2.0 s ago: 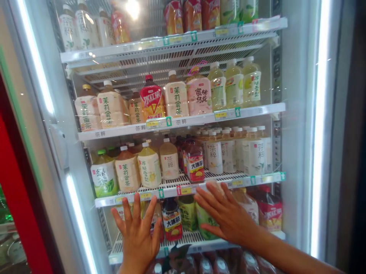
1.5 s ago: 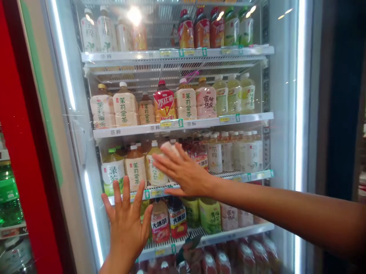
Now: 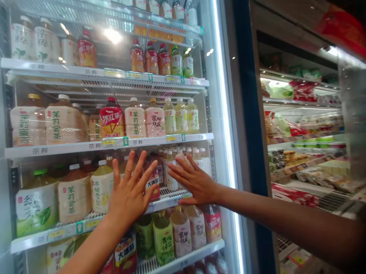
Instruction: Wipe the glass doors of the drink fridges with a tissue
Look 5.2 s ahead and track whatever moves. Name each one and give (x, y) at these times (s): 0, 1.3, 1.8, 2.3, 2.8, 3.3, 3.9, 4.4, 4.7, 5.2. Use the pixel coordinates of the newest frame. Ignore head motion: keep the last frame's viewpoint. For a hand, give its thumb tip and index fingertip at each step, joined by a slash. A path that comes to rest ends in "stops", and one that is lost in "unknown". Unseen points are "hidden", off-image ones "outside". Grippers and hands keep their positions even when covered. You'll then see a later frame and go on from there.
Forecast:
white tissue: (182, 164) (120, 133) (110, 162) (146, 144) (198, 137) (184, 157) (111, 141) (99, 186) (124, 178) (195, 156)
right hand: (177, 188)/(172, 157) (98, 177)/(103, 138) (93, 192)/(92, 150) (128, 174)/(133, 138) (177, 162)/(191, 133) (165, 173)/(174, 141) (91, 184)/(93, 140) (89, 222)/(71, 186) (111, 208)/(106, 168) (170, 191)/(181, 162)

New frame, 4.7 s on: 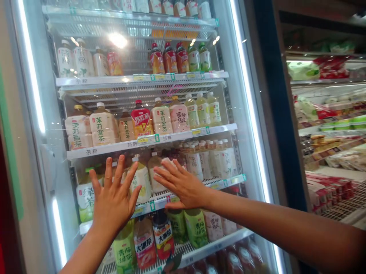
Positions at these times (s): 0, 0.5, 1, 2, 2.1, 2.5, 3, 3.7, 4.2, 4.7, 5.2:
white tissue: (169, 168) (229, 145) (240, 154) (183, 186) (187, 191) (224, 199) (241, 193) (189, 220) (163, 213) (160, 108) (144, 52)
left hand: (140, 185)/(138, 162) (192, 179)/(196, 156) (190, 190)/(193, 169) (149, 229)/(140, 210) (154, 228)/(145, 210) (186, 224)/(184, 206) (211, 211)/(214, 192) (159, 237)/(154, 217) (130, 264)/(123, 246) unknown
right hand: (161, 194)/(154, 160) (207, 179)/(217, 151) (219, 176)/(231, 149) (164, 216)/(173, 190) (169, 220)/(178, 194) (204, 210)/(214, 187) (220, 202)/(232, 181) (169, 228)/(176, 203) (154, 244)/(146, 215) (150, 148)/(141, 121) (127, 67)/(127, 48)

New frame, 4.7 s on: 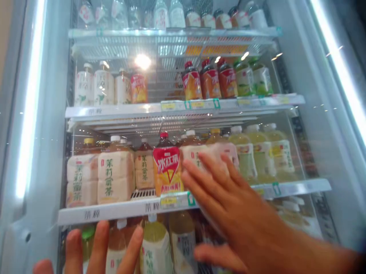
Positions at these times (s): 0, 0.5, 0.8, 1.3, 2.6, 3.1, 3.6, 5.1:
white tissue: (210, 167) (186, 73) (195, 29) outside outside (126, 4) hidden (204, 27)
right hand: (191, 261)/(177, 198) (158, 98)/(159, 69) (181, 54)/(173, 25) (234, 8)/outside (103, 12)/outside (113, 42)/(99, 5) (175, 39)/outside (268, 57)/(289, 9)

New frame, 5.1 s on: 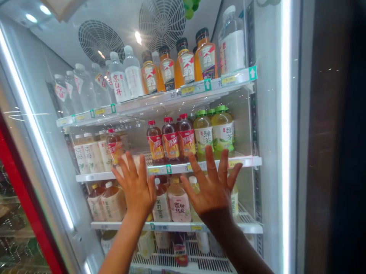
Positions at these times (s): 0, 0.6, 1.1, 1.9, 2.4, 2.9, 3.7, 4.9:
white tissue: (132, 166) (91, 200) (81, 190) (178, 192) (207, 145) (142, 138) (67, 160) (105, 159)
left hand: (151, 177)/(141, 159) (106, 202)/(97, 188) (97, 197)/(84, 184) (192, 207)/(203, 190) (228, 170)/(240, 143) (163, 166)/(166, 144) (84, 177)/(72, 162) (123, 176)/(121, 161)
right hand: (183, 176)/(191, 154) (140, 190)/(137, 174) (125, 189)/(119, 174) (209, 183)/(214, 160) (235, 179)/(268, 147) (212, 177)/(226, 147) (119, 175)/(110, 156) (165, 191)/(159, 175)

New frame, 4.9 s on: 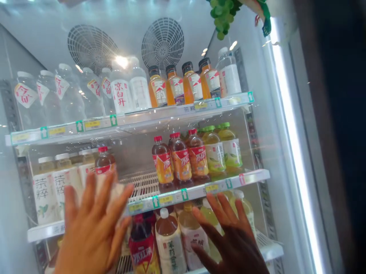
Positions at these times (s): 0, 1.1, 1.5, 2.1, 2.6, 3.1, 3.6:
white tissue: (105, 194) (212, 166) (157, 181) (14, 99) (85, 88) (116, 75) (231, 81)
left hand: (132, 218)/(139, 194) (221, 184)/(243, 155) (168, 183)/(179, 153) (52, 122)/(56, 93) (111, 120)/(123, 93) (152, 112)/(148, 79) (240, 96)/(249, 69)
right hand: (196, 231)/(191, 207) (247, 173)/(249, 145) (223, 163)/(225, 132) (133, 127)/(132, 86) (138, 134)/(130, 97) (201, 122)/(192, 86) (258, 103)/(294, 45)

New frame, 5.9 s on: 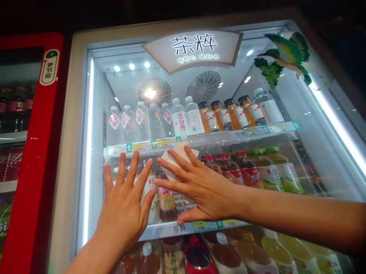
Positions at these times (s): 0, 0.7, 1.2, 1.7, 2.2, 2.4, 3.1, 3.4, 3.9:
white tissue: (179, 161) (215, 134) (260, 133) (311, 137) (319, 137) (312, 141) (246, 149) (224, 168) (223, 187)
left hand: (151, 190)/(151, 160) (188, 180)/(185, 149) (247, 170)/(244, 135) (314, 160)/(311, 124) (303, 166)/(308, 130) (277, 177)/(289, 144) (209, 205)/(214, 174) (184, 206)/(184, 177) (183, 217)/(184, 188)
right hand: (173, 212)/(154, 168) (210, 191)/(189, 147) (261, 186)/(237, 143) (313, 177)/(286, 130) (321, 178)/(293, 128) (305, 189)/(293, 135) (221, 179)/(235, 141) (196, 186)/(211, 151) (191, 212)/(204, 176)

